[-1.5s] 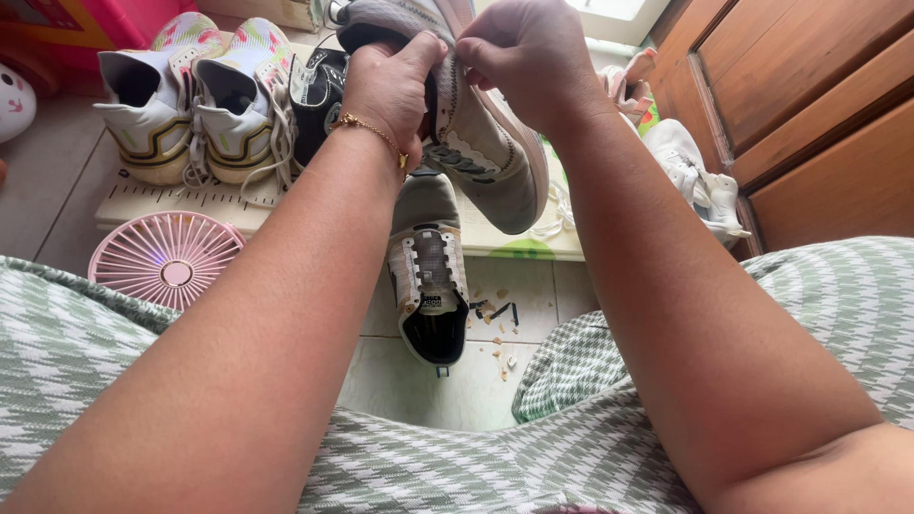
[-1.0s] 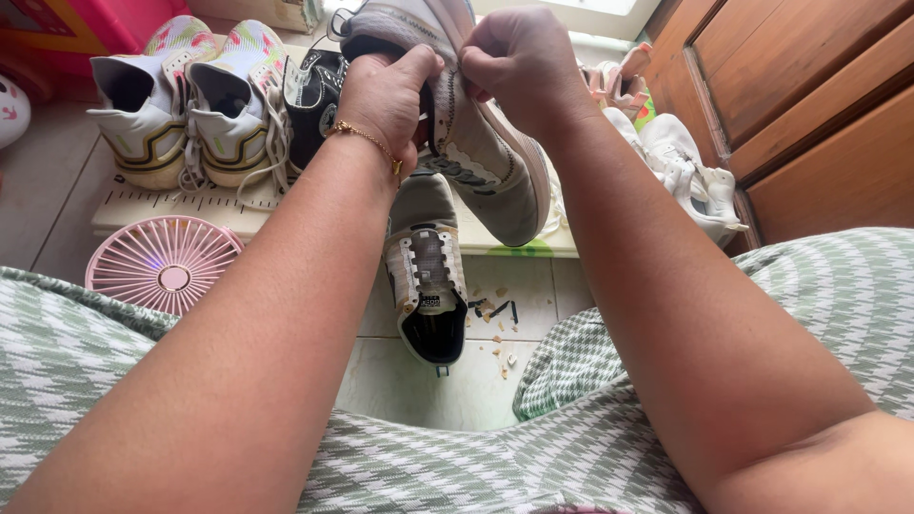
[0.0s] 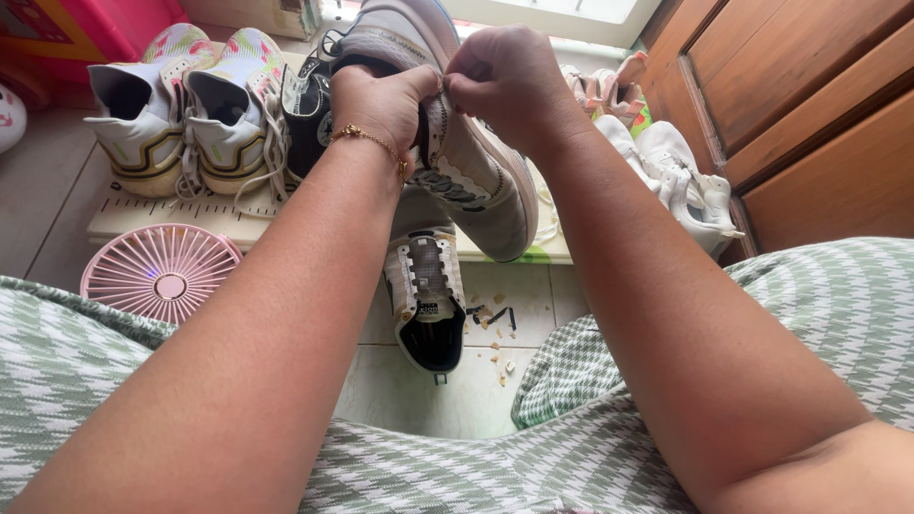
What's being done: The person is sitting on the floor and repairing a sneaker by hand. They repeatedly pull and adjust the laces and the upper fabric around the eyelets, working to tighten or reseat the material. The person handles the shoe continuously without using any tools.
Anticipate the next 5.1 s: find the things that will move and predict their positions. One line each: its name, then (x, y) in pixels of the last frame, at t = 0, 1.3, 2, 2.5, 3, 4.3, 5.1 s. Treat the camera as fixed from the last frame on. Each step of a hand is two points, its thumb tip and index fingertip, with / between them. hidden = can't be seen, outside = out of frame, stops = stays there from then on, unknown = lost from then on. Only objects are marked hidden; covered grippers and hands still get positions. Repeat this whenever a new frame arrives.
gray sneaker with gray laces and pale pink sole: (457, 131) (449, 121) (456, 129) (450, 143) (430, 167) (432, 141) (443, 130)
left hand: (438, 73)/(407, 78) (444, 79)/(426, 65) (432, 72)/(401, 75) (431, 91)/(424, 78) (402, 90)/(399, 99) (416, 80)/(415, 84) (434, 85)/(428, 72)
right hand: (451, 80)/(449, 77) (451, 75)/(455, 76) (456, 81)/(454, 74) (459, 91)/(465, 86) (499, 210)/(515, 233) (439, 86)/(431, 86) (444, 84)/(458, 80)

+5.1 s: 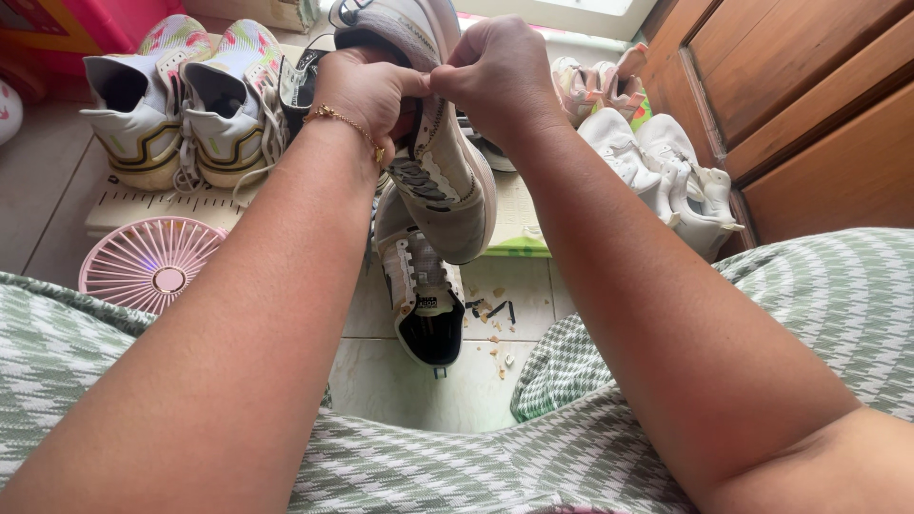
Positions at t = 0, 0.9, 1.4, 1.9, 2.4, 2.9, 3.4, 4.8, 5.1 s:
gray sneaker with gray laces and pale pink sole: (438, 123) (441, 124) (442, 123) (438, 137) (442, 139) (444, 134) (443, 135) (420, 121) (425, 120)
left hand: (429, 77)/(423, 63) (427, 69)/(419, 61) (426, 72)/(412, 66) (420, 70)/(418, 68) (413, 72)/(414, 73) (421, 72)/(420, 68) (431, 78)/(426, 73) (342, 42)/(355, 44) (347, 48)/(356, 47)
right hand: (439, 76)/(453, 72) (445, 76)/(449, 70) (443, 81)/(456, 73) (454, 73)/(448, 78) (452, 74)/(445, 81) (444, 78)/(451, 84) (449, 76)/(449, 79) (489, 291)/(503, 280) (483, 293)/(500, 295)

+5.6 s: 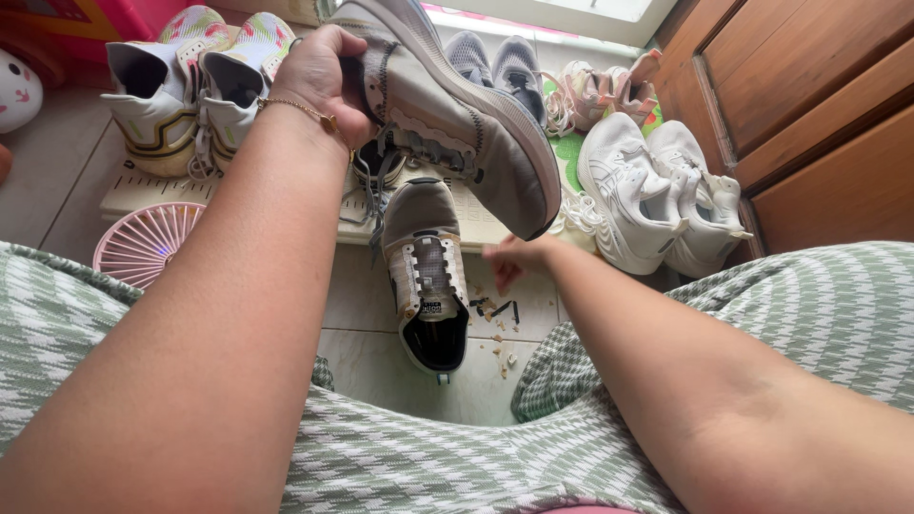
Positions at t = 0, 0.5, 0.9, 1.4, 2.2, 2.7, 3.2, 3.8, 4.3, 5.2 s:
gray sneaker with gray laces and pale pink sole: (438, 103) (448, 82) (449, 88) (458, 91) (463, 87) (467, 92) (457, 78) stops
left hand: (359, 34)/(375, 33) (372, 7)/(386, 0) (411, 34)/(406, 45) (445, 41)/(428, 53) (467, 63)/(456, 63) (456, 59)/(447, 75) (449, 53)/(441, 60) (450, 51)/(442, 65) (448, 54)/(441, 63) (440, 52)/(435, 64)
right hand: (484, 254)/(496, 268) (549, 84)/(495, 104) (525, 66)/(515, 63) (462, 42)/(459, 37) (468, 54)/(478, 57) (468, 48)/(466, 48) (479, 53)/(488, 61) (470, 48)/(466, 46) (470, 41)/(468, 42) (468, 42)/(469, 39)

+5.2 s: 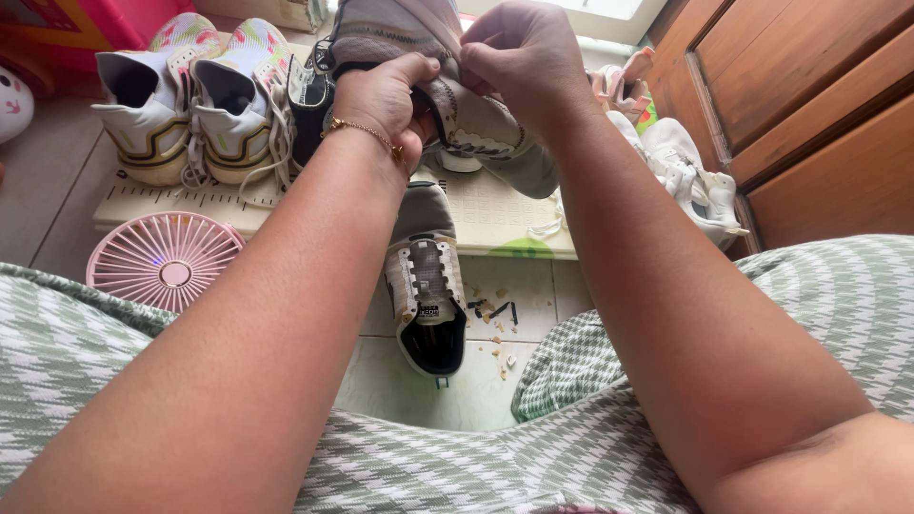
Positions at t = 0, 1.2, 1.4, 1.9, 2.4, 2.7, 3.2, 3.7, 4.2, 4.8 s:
gray sneaker with gray laces and pale pink sole: (451, 86) (387, 95) (389, 95) (397, 96) (406, 88) (415, 69) (415, 73) (438, 75) (442, 75) (446, 78)
left hand: (432, 58)/(428, 70) (336, 66)/(334, 72) (339, 69)/(337, 73) (348, 68)/(346, 74) (359, 66)/(358, 68) (373, 57)/(370, 52) (385, 38)/(385, 47) (435, 47)/(435, 67) (436, 48)/(426, 51) (440, 41)/(437, 60)
right hand: (460, 48)/(461, 45) (500, 242)/(496, 242) (495, 261)/(497, 269) (494, 269)/(487, 270) (488, 213)/(478, 221) (522, 116)/(507, 122) (576, 77)/(574, 67) (445, 38)/(442, 34) (447, 31)/(445, 37) (449, 31)/(448, 42)

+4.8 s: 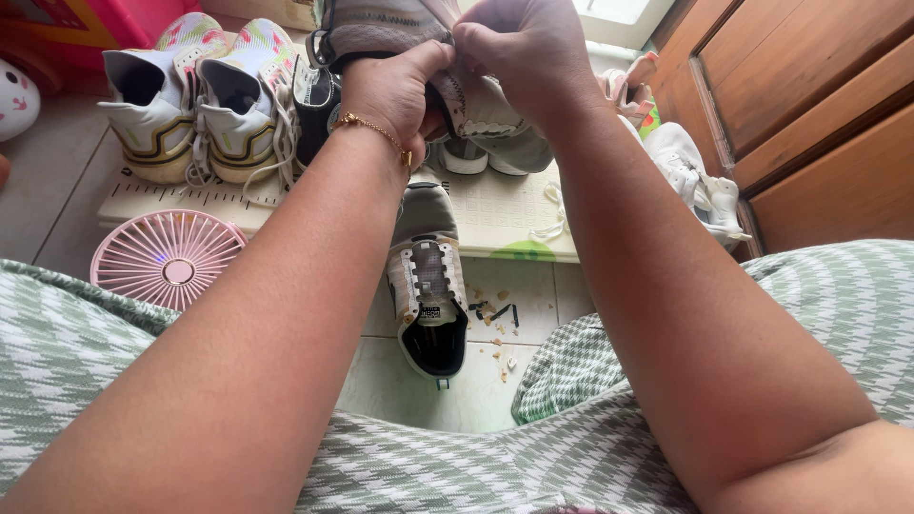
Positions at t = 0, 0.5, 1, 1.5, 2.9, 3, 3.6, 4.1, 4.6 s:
gray sneaker with gray laces and pale pink sole: (454, 79) (450, 84) (456, 98) (461, 116) (458, 141) (460, 141) (464, 123) stops
left hand: (448, 41)/(445, 60) (454, 52)/(440, 53) (442, 62)/(436, 75) (445, 68)/(438, 79) (442, 86)/(440, 88) (443, 84)/(441, 92) (443, 73)/(432, 80) (447, 88)/(436, 93) (451, 93)/(435, 90)
right hand: (458, 31)/(456, 42) (468, 34)/(463, 43) (467, 43)/(467, 53) (458, 72)/(459, 64) (455, 75)/(453, 66) (459, 71)/(457, 64) (467, 57)/(461, 50) (464, 66)/(462, 59) (469, 66)/(471, 60)

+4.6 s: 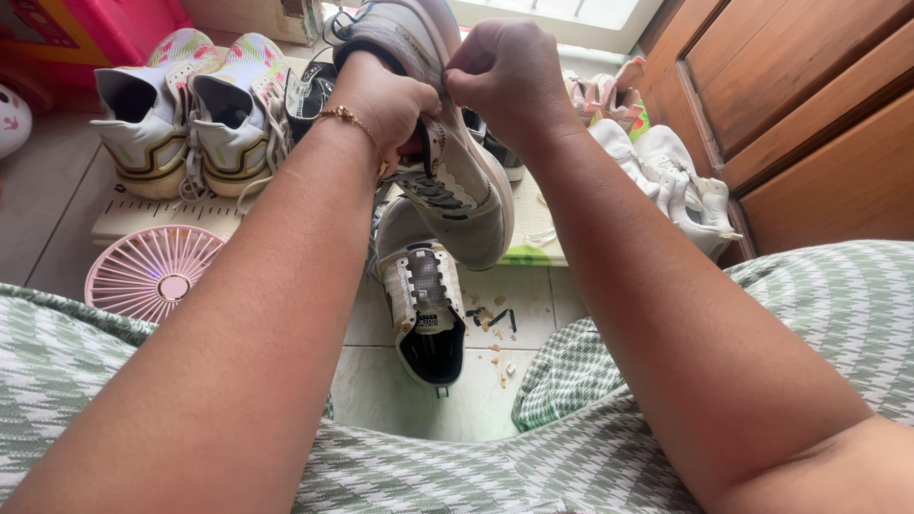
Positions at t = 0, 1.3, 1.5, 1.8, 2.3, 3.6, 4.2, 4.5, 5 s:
gray sneaker with gray laces and pale pink sole: (450, 131) (445, 108) (446, 99) (436, 83) (431, 84) (392, 96) (399, 96) (400, 98) (412, 122)
left hand: (437, 100)/(421, 97) (441, 84)/(420, 61) (447, 85)/(427, 67) (444, 82)/(430, 82) (441, 76)/(427, 77) (326, 86)/(337, 85) (328, 85)/(340, 85) (331, 88)/(345, 87) (353, 105)/(366, 102)
right hand: (454, 73)/(455, 67) (453, 54)/(452, 57) (453, 62)/(453, 60) (450, 60)/(458, 59) (443, 59)/(442, 59) (492, 268)/(497, 286) (482, 301)/(492, 313) (491, 295)/(493, 298) (474, 233)/(482, 245)

